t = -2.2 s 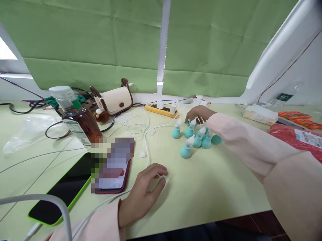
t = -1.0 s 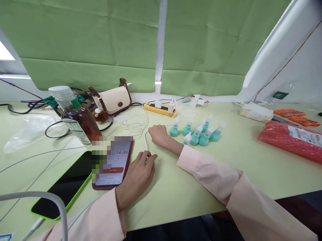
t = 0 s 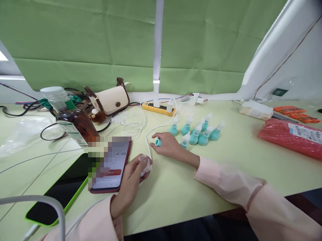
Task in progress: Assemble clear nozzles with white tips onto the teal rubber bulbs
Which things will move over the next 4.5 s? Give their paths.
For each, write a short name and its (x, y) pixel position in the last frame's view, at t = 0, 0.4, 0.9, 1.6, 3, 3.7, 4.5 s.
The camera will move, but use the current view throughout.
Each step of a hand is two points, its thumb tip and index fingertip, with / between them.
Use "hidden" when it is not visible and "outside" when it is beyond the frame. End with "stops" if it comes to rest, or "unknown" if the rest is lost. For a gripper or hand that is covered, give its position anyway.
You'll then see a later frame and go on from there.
teal rubber bulb: (158, 142) (153, 141) (178, 169) (179, 168) (178, 171) stops
clear plastic nozzle: (147, 167) (149, 174) (159, 171) (160, 168) (162, 171) (158, 172) (164, 175)
left hand: (148, 157)/(149, 167) (151, 157)/(155, 164) (165, 171)/(160, 172) (162, 166)/(167, 172) (165, 173)/(171, 171) (163, 171)/(164, 178) (166, 173)/(165, 180)
right hand: (152, 143)/(152, 137) (154, 141)/(154, 142) (166, 168)/(164, 169) (165, 167)/(163, 165) (165, 175)/(161, 166) (164, 174)/(158, 166) (165, 179)/(161, 171)

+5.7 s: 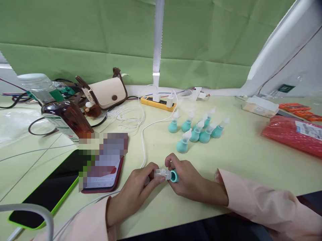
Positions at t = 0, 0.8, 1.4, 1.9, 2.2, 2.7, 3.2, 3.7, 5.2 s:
teal rubber bulb: (175, 176) (177, 175) (177, 176) (176, 179) (176, 183) (184, 185) (173, 174) (180, 163) (188, 170)
clear plastic nozzle: (162, 175) (161, 174) (164, 177) (164, 180) (165, 184) (166, 183) (157, 172) (164, 163) (169, 173)
white silicone tip: (146, 181) (146, 181) hidden hidden hidden hidden hidden hidden (161, 176)
left hand: (163, 176)/(160, 180) (163, 177)/(158, 181) (162, 178)/(158, 187) (163, 182)/(157, 188) (167, 190)/(158, 188) (166, 189)/(157, 189) (156, 173)/(155, 181) (152, 175)/(155, 176) (164, 181)/(166, 181)
right hand: (172, 177)/(168, 168) (173, 178)/(172, 169) (170, 182)/(169, 169) (168, 192)/(171, 171) (172, 203)/(167, 177) (167, 182)/(170, 176) (164, 179)/(165, 168) (168, 172)/(169, 165) (179, 178)/(178, 170)

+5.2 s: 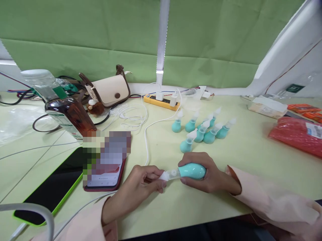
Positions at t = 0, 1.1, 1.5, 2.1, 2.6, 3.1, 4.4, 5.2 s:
teal rubber bulb: (193, 171) (186, 169) (188, 172) (176, 188) (165, 165) (161, 160) (172, 136) (172, 136)
clear plastic nozzle: (174, 174) (170, 173) (171, 174) (168, 171) (176, 159) (166, 152) hidden hidden
white silicone tip: (165, 176) (163, 174) (163, 176) (163, 163) (181, 153) (169, 148) hidden hidden
teal rubber bulb: (186, 146) (186, 146) (186, 146) (186, 146) (186, 146) (186, 146) (175, 152) (187, 162)
clear plastic nozzle: (190, 139) (190, 139) (190, 139) (190, 139) (190, 139) (190, 139) (178, 137) (177, 155)
white silicone tip: (193, 135) (193, 135) (193, 135) (193, 135) (193, 135) (193, 135) (181, 129) (170, 152)
left hand: (168, 181)/(170, 181) (158, 178)/(165, 171) (161, 179)/(166, 174) (168, 172)/(169, 174) (173, 159)/(177, 150) (165, 156)/(165, 147) (170, 163)/(169, 142) (166, 161)/(167, 151)
right hand: (183, 179)/(183, 171) (174, 173)/(179, 173) (175, 178)/(180, 176) (173, 185)/(173, 178) (173, 163)/(176, 162) (189, 142)/(194, 125) (175, 143)/(169, 143) (176, 164)/(174, 162)

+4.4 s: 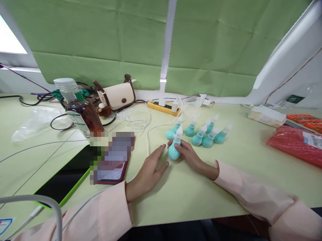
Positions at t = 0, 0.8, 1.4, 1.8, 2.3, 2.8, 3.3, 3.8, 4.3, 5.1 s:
teal rubber bulb: (174, 152) (184, 160) (184, 165) (182, 165) (182, 154) (181, 170) (180, 172) (181, 175) (183, 167) (172, 150)
clear plastic nozzle: (178, 139) (175, 155) (176, 165) (176, 151) (180, 142) (171, 170) (170, 170) (169, 174) (170, 175) (174, 165)
white silicone tip: (180, 131) (169, 150) (169, 163) (170, 163) (160, 154) (152, 147) stops
left hand: (169, 162)/(169, 143) (165, 158)/(167, 150) (167, 155)/(164, 174) (172, 165)/(170, 170) (158, 158)/(162, 151) (178, 178)/(165, 173) (175, 170)/(167, 180) (173, 170)/(164, 181) (164, 165)/(159, 179) (171, 167)/(176, 156)
right hand: (174, 144)/(169, 145) (174, 162)/(172, 160) (174, 170)/(174, 170) (175, 154)/(171, 156) (178, 145)/(173, 140) (172, 173)/(176, 173) (171, 174)/(175, 176) (168, 188)/(174, 180) (171, 173)/(177, 170) (175, 166)/(173, 170)

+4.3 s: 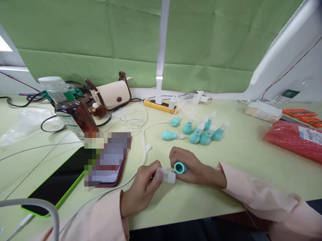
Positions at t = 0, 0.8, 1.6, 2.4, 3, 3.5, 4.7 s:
teal rubber bulb: (181, 167) (169, 150) stops
clear plastic nozzle: (167, 176) (172, 165) (171, 166) stops
left hand: (161, 166)/(156, 181) (169, 168)/(173, 156) (168, 167)/(171, 168) (165, 168)/(171, 168) (165, 169)/(169, 173) (164, 171)/(167, 176) (163, 169)/(166, 174)
right hand: (169, 174)/(175, 170) (173, 166)/(170, 171) (171, 170)/(176, 168) (170, 172)/(178, 167) (170, 174)/(177, 173) (169, 178)/(178, 174) (168, 173)/(175, 170)

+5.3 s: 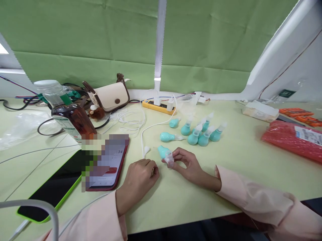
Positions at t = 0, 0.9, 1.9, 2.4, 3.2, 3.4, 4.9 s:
teal rubber bulb: (167, 137) (166, 137) (184, 160) (183, 159) (180, 171) (180, 174) (169, 150)
clear plastic nozzle: (178, 138) hidden (166, 169) (176, 168) (163, 175) (163, 179) (162, 174)
white silicone tip: (182, 138) hidden (157, 173) (158, 178) hidden hidden hidden
clear plastic nozzle: (170, 160) (157, 148) stops
left hand: (153, 168)/(154, 173) (142, 166)/(150, 165) (168, 177)/(162, 169) (168, 180)/(161, 185) (168, 179)/(159, 185) (168, 181)/(157, 189) (163, 176)/(158, 174)
right hand: (168, 163)/(172, 161) (171, 146)/(167, 138) (177, 171)/(179, 156) (183, 165)/(175, 162) (171, 184)/(171, 171) (174, 189)/(172, 177) (172, 152)/(174, 150)

